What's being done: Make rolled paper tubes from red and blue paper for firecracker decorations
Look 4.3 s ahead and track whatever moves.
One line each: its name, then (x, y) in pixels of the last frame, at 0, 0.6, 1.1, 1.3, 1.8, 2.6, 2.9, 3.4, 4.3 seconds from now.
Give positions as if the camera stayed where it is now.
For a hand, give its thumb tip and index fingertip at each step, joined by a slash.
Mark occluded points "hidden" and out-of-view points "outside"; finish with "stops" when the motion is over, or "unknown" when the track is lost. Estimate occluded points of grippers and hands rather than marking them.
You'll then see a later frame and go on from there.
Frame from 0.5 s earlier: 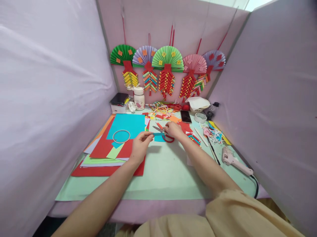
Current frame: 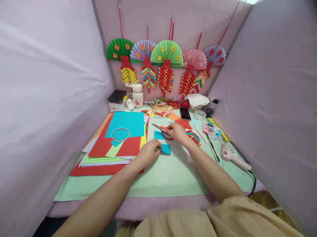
left hand: (158, 149)/(162, 150) (159, 151)/(162, 150) (162, 152)/(164, 153) (162, 151)/(162, 153) (161, 149)/(162, 149) (163, 153)/(164, 151) (162, 149)/(163, 151) (161, 148)/(162, 150) (163, 151)/(162, 150)
right hand: (164, 130)/(168, 132) (170, 147)/(170, 148) (171, 148)/(169, 150) (171, 148)/(169, 150) (172, 148)/(167, 148) (170, 149)/(169, 151) (171, 149)/(170, 151) (168, 152)/(168, 151) (168, 151)/(168, 150)

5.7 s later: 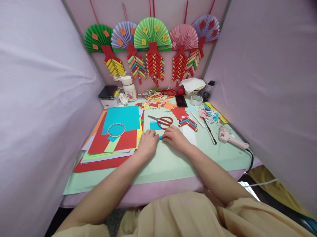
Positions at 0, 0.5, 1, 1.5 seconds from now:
small blue paper piece with red edge: (160, 138) (160, 135) (161, 130) (161, 129)
left hand: (158, 138)/(159, 138) (157, 136)/(157, 130) (163, 128)/(164, 126) (162, 125)/(162, 126)
right hand: (163, 138)/(162, 137) (162, 136)/(161, 134) (163, 130)/(162, 132) (164, 134)/(167, 130)

